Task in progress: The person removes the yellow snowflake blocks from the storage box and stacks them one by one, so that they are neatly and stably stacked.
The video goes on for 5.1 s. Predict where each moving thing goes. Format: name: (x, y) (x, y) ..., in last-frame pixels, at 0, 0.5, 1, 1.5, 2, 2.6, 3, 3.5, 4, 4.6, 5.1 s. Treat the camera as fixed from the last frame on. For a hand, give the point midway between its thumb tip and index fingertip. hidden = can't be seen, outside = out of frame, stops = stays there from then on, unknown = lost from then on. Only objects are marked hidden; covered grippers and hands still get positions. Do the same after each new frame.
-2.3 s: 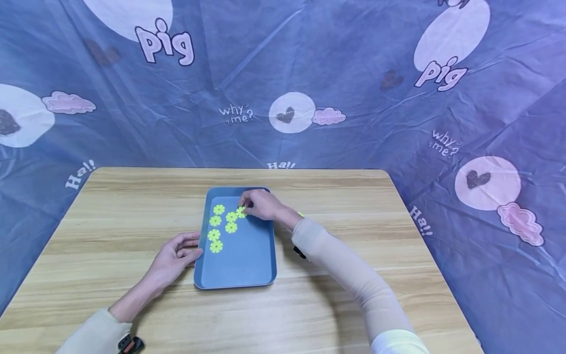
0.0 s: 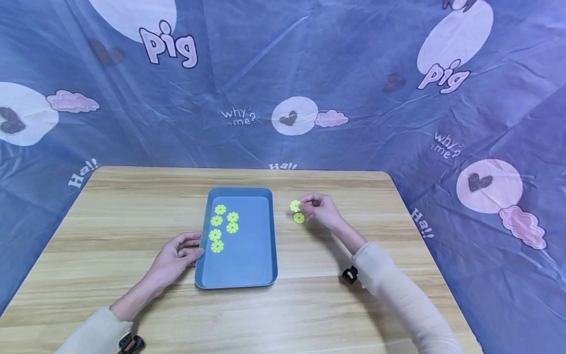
yellow snowflake block: (295, 206) (298, 213) (299, 215) (299, 216) stops
right hand: (305, 206) (307, 212) (307, 216) (308, 215) (308, 217) (308, 216) (296, 209) (270, 210) (251, 217) (239, 219) (235, 220)

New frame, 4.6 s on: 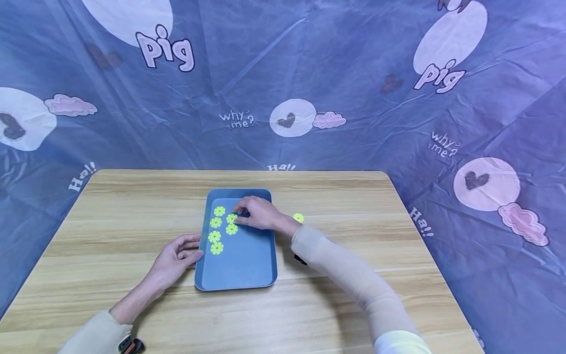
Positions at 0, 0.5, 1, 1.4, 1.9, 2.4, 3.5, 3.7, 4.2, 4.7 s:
yellow snowflake block: (232, 218) (232, 219) (235, 221) (237, 223) (239, 222) (243, 222) (262, 206) (269, 203) (287, 203) (299, 208)
right hand: (237, 218) (233, 219) (235, 221) (238, 224) (241, 222) (246, 219) (270, 204) (277, 202) (296, 203) (308, 209)

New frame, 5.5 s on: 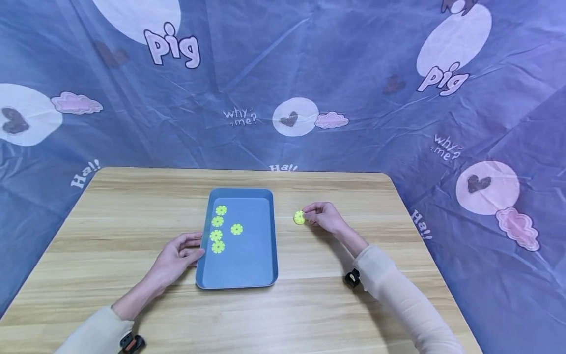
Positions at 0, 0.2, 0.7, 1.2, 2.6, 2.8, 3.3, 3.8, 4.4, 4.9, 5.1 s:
right hand: (308, 216) (309, 216) (309, 216) (308, 217) (303, 209) (294, 206) (266, 211) (247, 222) (240, 228) stops

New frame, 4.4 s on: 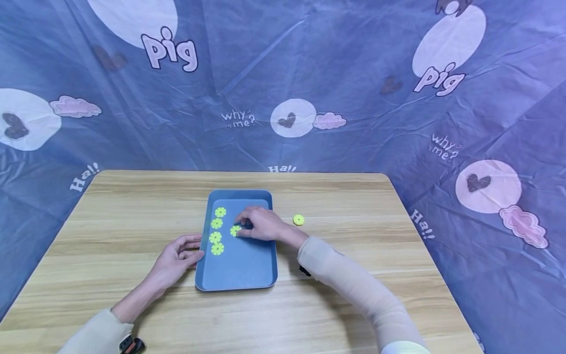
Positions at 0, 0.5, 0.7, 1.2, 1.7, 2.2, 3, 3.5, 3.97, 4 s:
yellow snowflake block: (236, 231) (236, 231) (236, 230) (234, 227) (236, 227) (240, 233) (252, 224) (268, 216) (281, 213) (282, 213)
right hand: (239, 231) (236, 232) (236, 233) (235, 230) (236, 230) (243, 233) (257, 223) (275, 217) (290, 213) (291, 212)

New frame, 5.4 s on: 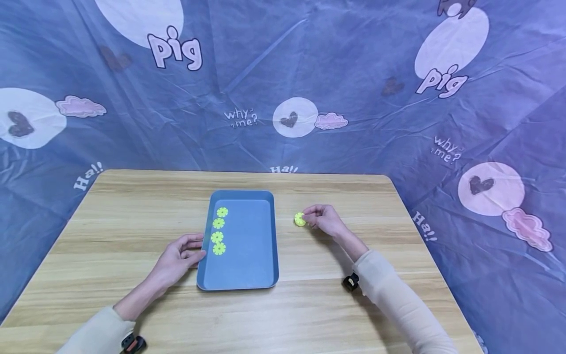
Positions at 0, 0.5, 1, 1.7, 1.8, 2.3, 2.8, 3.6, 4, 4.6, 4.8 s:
right hand: (308, 218) (308, 218) (308, 218) (309, 219) (308, 219) (309, 217) (293, 212) (247, 235) (234, 243) (227, 251) (224, 253)

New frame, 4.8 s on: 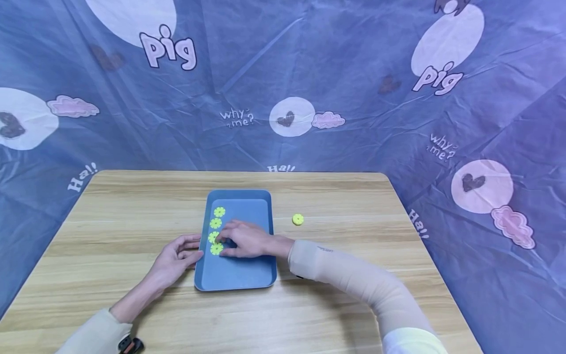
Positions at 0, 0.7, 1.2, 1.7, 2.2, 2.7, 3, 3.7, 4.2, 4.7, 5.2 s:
yellow snowflake block: (217, 249) (214, 248) (216, 249) (224, 251) (230, 249) (233, 247) (237, 243) (258, 225) (275, 214) (291, 206) (295, 209)
right hand: (220, 251) (214, 251) (215, 253) (223, 255) (232, 252) (237, 248) (241, 244) (264, 226) (283, 214) (299, 206) (303, 209)

